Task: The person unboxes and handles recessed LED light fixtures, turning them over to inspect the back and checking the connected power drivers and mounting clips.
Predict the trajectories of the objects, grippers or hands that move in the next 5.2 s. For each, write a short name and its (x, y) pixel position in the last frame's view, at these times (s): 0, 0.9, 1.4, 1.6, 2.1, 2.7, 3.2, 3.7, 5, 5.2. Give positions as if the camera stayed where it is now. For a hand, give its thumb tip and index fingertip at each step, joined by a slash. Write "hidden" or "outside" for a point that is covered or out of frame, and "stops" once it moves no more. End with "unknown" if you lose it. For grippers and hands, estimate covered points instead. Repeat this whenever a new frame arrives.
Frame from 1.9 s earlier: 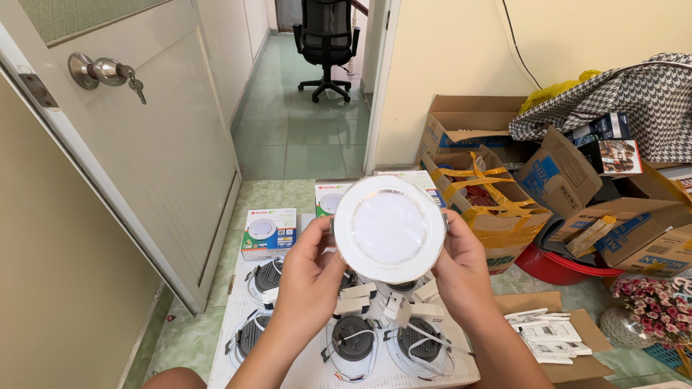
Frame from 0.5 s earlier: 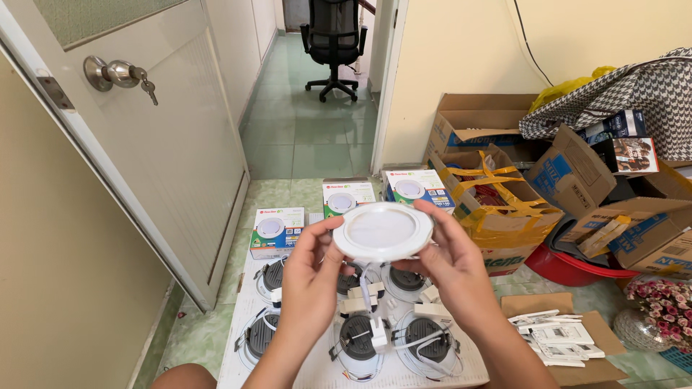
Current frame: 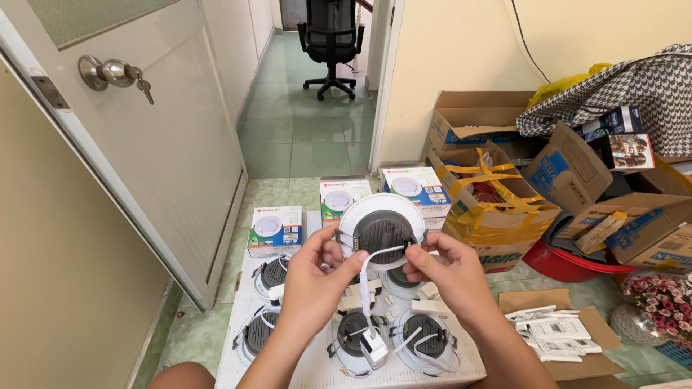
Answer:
white LED power driver with cable: (373, 348) (373, 331) (378, 337) (375, 340) (359, 320) (367, 291) (362, 294) (359, 314) (366, 328) (364, 324)
left hand: (363, 255)/(344, 225) (371, 254)/(349, 224) (370, 251)/(347, 222) (365, 244)/(342, 223) (349, 254)/(347, 223) (351, 243)/(345, 234) (344, 246)/(340, 231) (356, 254)/(357, 244) (349, 251)/(349, 245) (348, 252)/(353, 245)
right hand: (410, 249)/(419, 250) (410, 252)/(419, 220) (413, 248)/(418, 220) (416, 244)/(423, 213) (426, 234)/(413, 232) (435, 224)/(418, 244) (413, 247)/(415, 233) (406, 249)/(397, 247) (416, 254)/(417, 264) (408, 264)/(411, 269)

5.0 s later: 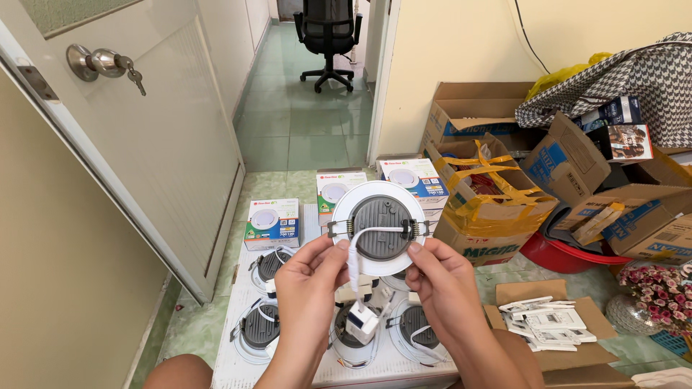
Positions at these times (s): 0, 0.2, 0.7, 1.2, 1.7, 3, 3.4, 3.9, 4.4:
round white LED downlight: (378, 228) (377, 230) (355, 246) (394, 230) (377, 301) (350, 297) stops
white LED power driver with cable: (362, 321) (361, 317) (379, 339) (359, 340) (358, 319) (375, 324) (379, 327) (386, 324) (391, 330)
left hand: (345, 244)/(345, 238) (344, 245)/(350, 238) (361, 270)/(360, 254) (372, 356)/(383, 333) (344, 295)/(376, 287) (361, 308)/(382, 297) (370, 316)/(378, 308) (371, 324)/(376, 305) (381, 332)/(377, 310)
right hand: (412, 247)/(414, 257) (405, 257)/(408, 262) (368, 290)/(376, 270) (434, 256)/(439, 260) (380, 326)/(381, 327) (373, 359)/(388, 335) (386, 346)/(382, 341) (406, 336)/(376, 335) (406, 342)/(375, 335)

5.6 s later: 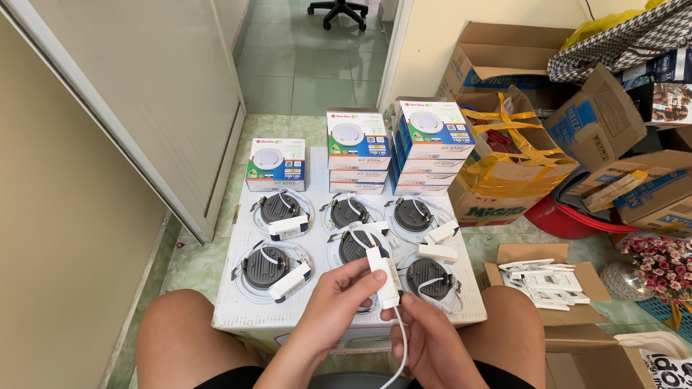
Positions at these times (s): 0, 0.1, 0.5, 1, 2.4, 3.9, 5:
white LED power driver with cable: (384, 277) (385, 277) (382, 277) (380, 275) (362, 273) (337, 219) (353, 267)
left hand: (382, 273)/(393, 273) (380, 273)/(393, 270) (375, 271)/(384, 265) (384, 279)/(369, 259) (358, 266)/(362, 260) (330, 223)/(334, 214) (354, 264)/(344, 254)
right hand: (406, 296)/(388, 294) (403, 298)/(393, 295) (393, 302)/(392, 290) (383, 306)/(395, 294) (387, 385)/(378, 361) (365, 284)/(366, 274) (373, 239)/(381, 230)

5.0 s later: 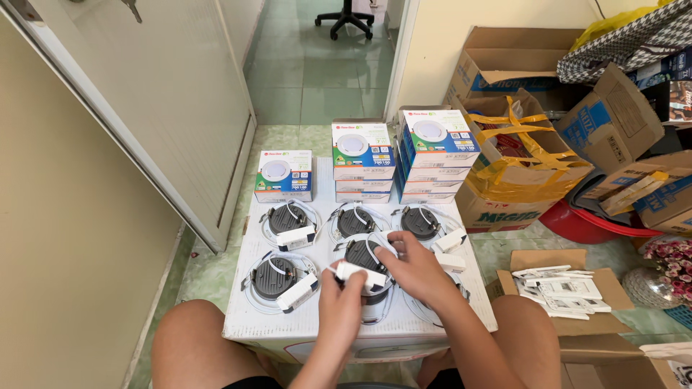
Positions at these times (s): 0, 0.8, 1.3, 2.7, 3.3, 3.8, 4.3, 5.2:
round white LED downlight: (368, 258) (370, 255) (373, 269) (386, 327) (382, 318) (377, 311) (382, 307) (376, 295)
white LED power driver with cable: (360, 277) (345, 283) (331, 280) (370, 328) (360, 321) (342, 310) (345, 312) (339, 311)
left hand: (361, 274)/(351, 263) (339, 281)/(312, 258) (341, 274)/(328, 250) (385, 342)/(368, 278) (379, 333)/(359, 258) (366, 315)/(358, 259) (373, 312)/(356, 254) (369, 305)/(345, 262)
right hand: (380, 248)/(388, 239) (393, 269)/(395, 240) (394, 292)/(404, 255) (411, 273)/(403, 261) (398, 287)/(386, 278) (425, 314)/(415, 303) (418, 308)/(421, 299) (413, 314)/(414, 311)

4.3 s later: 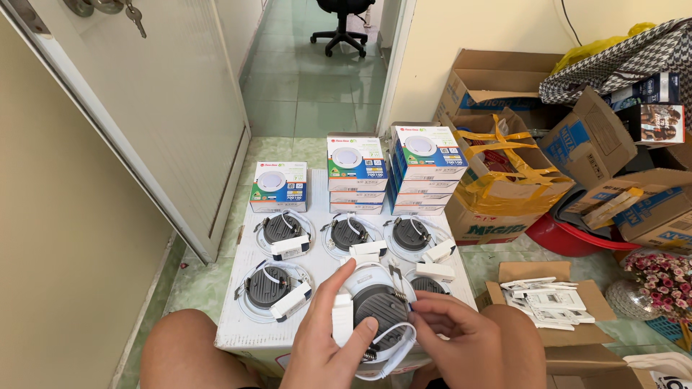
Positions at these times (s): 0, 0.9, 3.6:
round white LED downlight: (377, 313) (371, 302) (441, 279)
white LED power driver with cable: (342, 319) (335, 318) (416, 285)
LED downlight retail box: (356, 158) (356, 158) (349, 292)
left hand: (369, 318)/(352, 262) (364, 312)/(341, 270) (376, 254)/(367, 271)
right hand: (411, 317)/(414, 307) (407, 322)/(407, 319) (493, 314)/(455, 275)

